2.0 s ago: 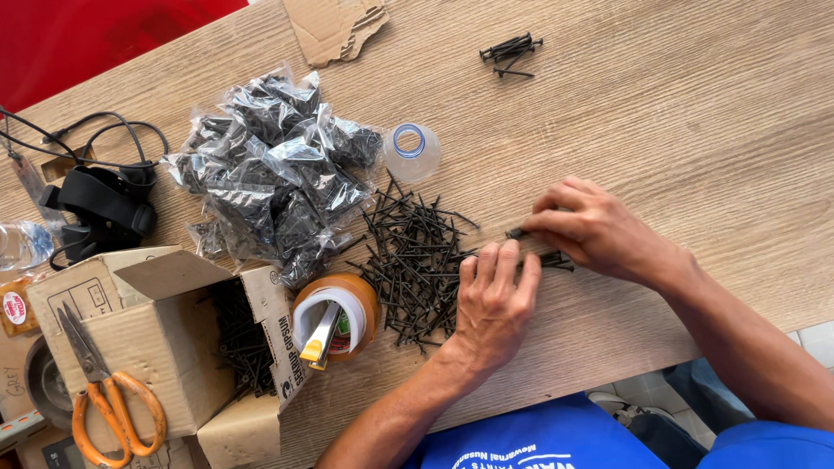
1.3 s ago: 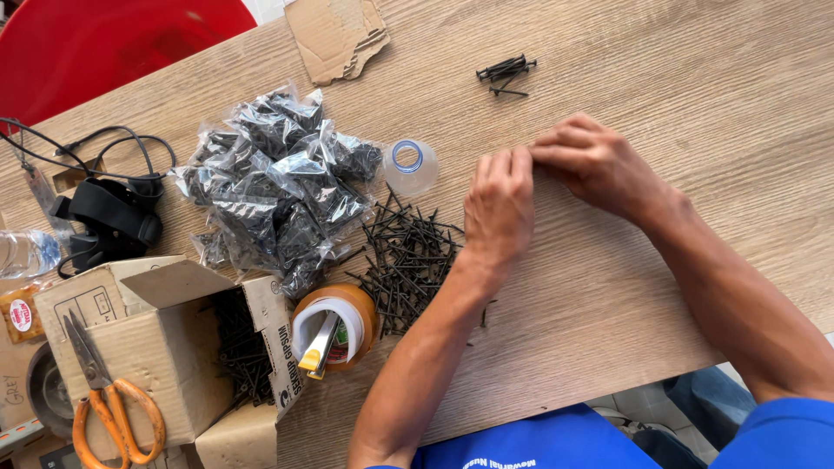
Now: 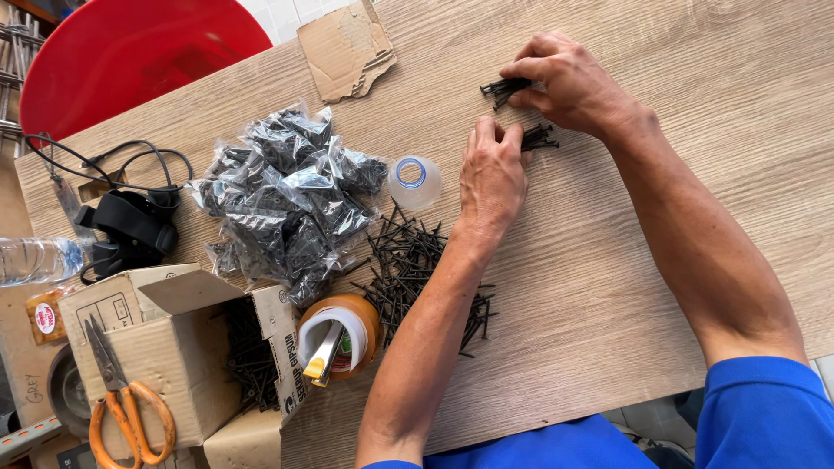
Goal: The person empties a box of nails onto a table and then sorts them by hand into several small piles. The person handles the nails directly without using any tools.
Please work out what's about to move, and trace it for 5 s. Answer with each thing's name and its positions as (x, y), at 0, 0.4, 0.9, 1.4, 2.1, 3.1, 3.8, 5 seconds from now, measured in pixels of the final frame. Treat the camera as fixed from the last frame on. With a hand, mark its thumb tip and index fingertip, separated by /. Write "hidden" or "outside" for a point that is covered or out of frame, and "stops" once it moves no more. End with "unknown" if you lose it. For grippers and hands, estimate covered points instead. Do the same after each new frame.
small bunch of black nails: hidden hidden (476, 305) (504, 289) (532, 269) (549, 265) (560, 260) (555, 256)
left hand: (527, 154)/(516, 145) (530, 172)/(514, 135) (474, 323)/(467, 290) (485, 307)/(483, 288) (503, 308)/(492, 301) (491, 296)/(500, 295) (567, 293)/(532, 258) (477, 280)/(479, 272)
right hand: (511, 102)/(500, 73) (515, 106)/(507, 66) (482, 299)/(473, 292) (529, 279)/(519, 276) (545, 276)/(542, 257) (570, 265)/(555, 249) (581, 253)/(572, 244) (554, 268)/(553, 246)

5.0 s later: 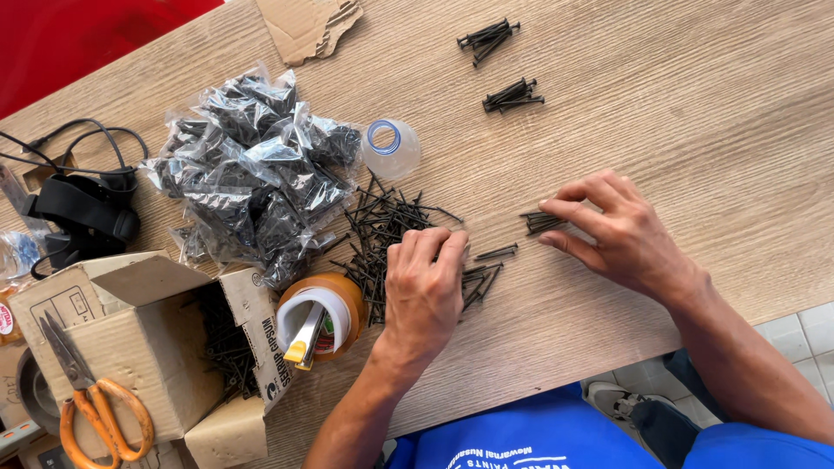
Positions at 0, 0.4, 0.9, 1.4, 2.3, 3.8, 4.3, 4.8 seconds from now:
left hand: (462, 250)/(464, 241) (461, 279)/(464, 283) (455, 296)/(461, 293) (477, 288)/(475, 272) (500, 261)/(509, 245) (532, 261)/(540, 259) (533, 285)/(555, 251) (532, 263)/(519, 213)
right hand: (543, 233)/(541, 209) (500, 278)/(488, 272) (529, 282)/(513, 273) (550, 269)/(544, 250) (593, 256)/(591, 240) (581, 277)/(571, 256) (570, 271)/(567, 242) (548, 242)/(545, 206)

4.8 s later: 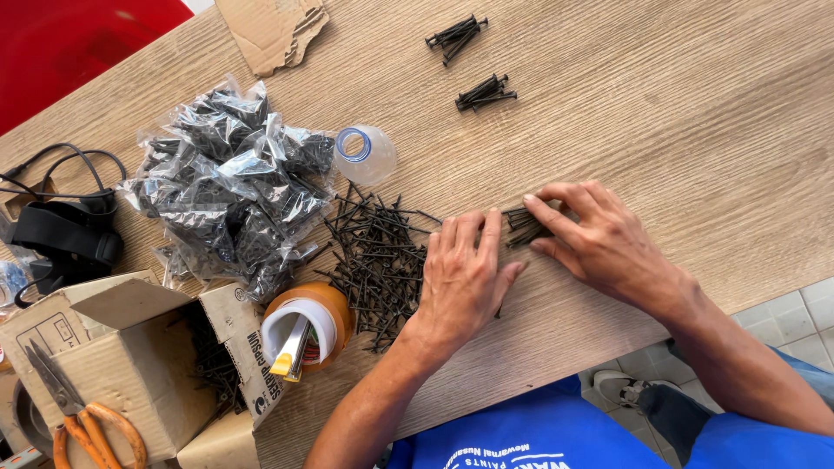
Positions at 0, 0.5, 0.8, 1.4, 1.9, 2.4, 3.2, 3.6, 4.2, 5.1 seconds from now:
small bunch of black nails: (525, 223) (509, 152) (501, 140) stops
small bunch of black nails: hidden hidden hidden hidden (458, 293) (502, 286) (512, 283) (517, 258) (534, 252) (534, 252)
left hand: (516, 261)/(499, 211) (490, 185)/(479, 164) (488, 209)/(473, 188) (452, 237)/(448, 212) (445, 304)/(441, 297) (460, 295)/(458, 302) (505, 279)/(498, 288) (432, 282)/(435, 278) (430, 306)/(425, 309) (420, 316)/(419, 314)
right hand: (531, 239)/(525, 202) (517, 161)/(518, 146) (502, 143)/(502, 126) (512, 215)/(508, 205) (479, 300)/(469, 293) (517, 281)/(516, 277) (515, 290)/(509, 274) (521, 259)/(522, 252) (461, 289)/(457, 279) (490, 276)/(487, 274)

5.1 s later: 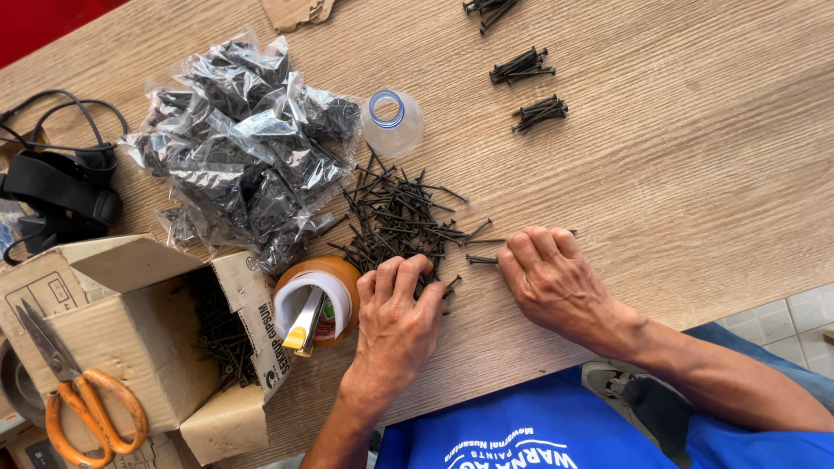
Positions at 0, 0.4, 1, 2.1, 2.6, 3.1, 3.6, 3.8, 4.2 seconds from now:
small bunch of black nails: (563, 234) (534, 244) (552, 243) stops
few black nails: hidden hidden hidden (501, 284) (505, 290) (508, 296) (516, 297) (521, 296) (533, 290)
left hand: (438, 295)/(438, 292) (466, 278)/(460, 276) (455, 266)/(467, 258) (437, 293)/(440, 292) (494, 287)/(494, 292) (468, 287)/(464, 293) (444, 286)/(441, 290) (477, 291)/(473, 291) (503, 282)/(513, 281)
right hand: (513, 258)/(508, 256) (532, 257)/(539, 254) (561, 246)/(550, 233) (526, 284)/(512, 278) (522, 299)/(511, 300) (535, 299)/(523, 298) (539, 300)/(531, 298) (537, 300)/(539, 283) (546, 295)/(547, 273)

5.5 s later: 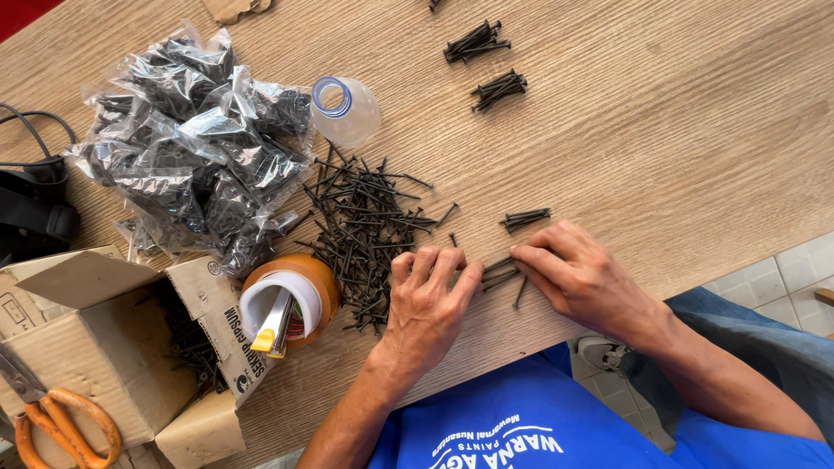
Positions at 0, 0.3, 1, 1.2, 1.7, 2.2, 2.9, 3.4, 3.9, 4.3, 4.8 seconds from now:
few black nails: (499, 272) (503, 278) (480, 283) stops
left hand: (478, 273)/(475, 274) (506, 299)/(490, 276) (473, 286)/(465, 273) (428, 246)/(424, 237) (429, 209)/(417, 197) (430, 195)/(437, 199) (378, 243)/(379, 253) (398, 247)/(407, 245) (432, 266)/(443, 247) (439, 277)/(440, 246) (404, 257)/(410, 251)
right hand: (519, 262)/(511, 254) (510, 278)/(504, 264) (438, 211)/(435, 204) (407, 189)/(411, 177) (478, 183)/(485, 176) (486, 174)/(489, 168) (426, 218)/(434, 208) (456, 197)/(456, 199) (476, 254)/(473, 258) (462, 257)/(452, 262) (403, 192)/(414, 186)

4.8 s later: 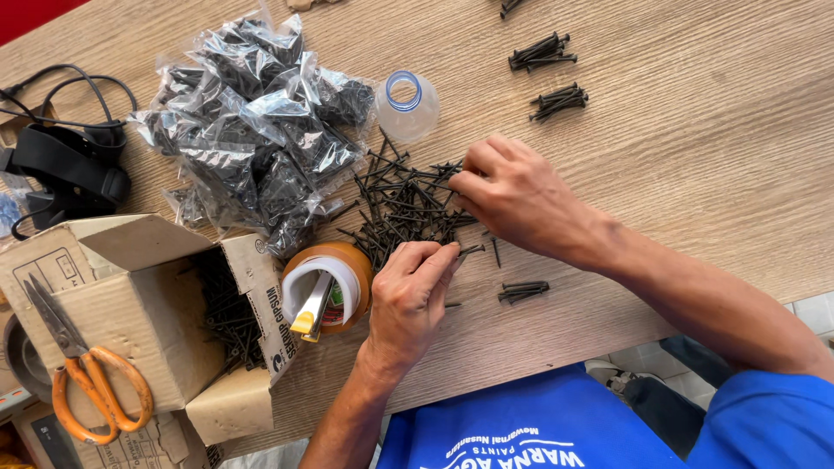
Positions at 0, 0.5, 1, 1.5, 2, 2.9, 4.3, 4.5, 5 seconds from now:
small bunch of black nails: (569, 231) (569, 231) (569, 231) (569, 231) (569, 231) (569, 231) (574, 230) (579, 240) (583, 245)
few black nails: (524, 290) (524, 290) (524, 290) (524, 290) (524, 290) (533, 287) (573, 255) hidden hidden
left hand: (453, 256)/(458, 251) (445, 242)/(451, 233) (456, 246)/(448, 232) (461, 248)/(462, 236) (448, 241)/(450, 234) (520, 295)/(516, 287) (562, 274)/(557, 239) (560, 258)/(555, 216) (551, 251)/(557, 241)
right hand: (453, 193)/(466, 188) (482, 183)/(481, 178) (494, 230)/(496, 232) (483, 245)/(479, 246) (476, 172)/(482, 174) (533, 299)/(529, 288) (594, 262)/(577, 246) (584, 253)/(578, 234) (582, 261)/(578, 231)

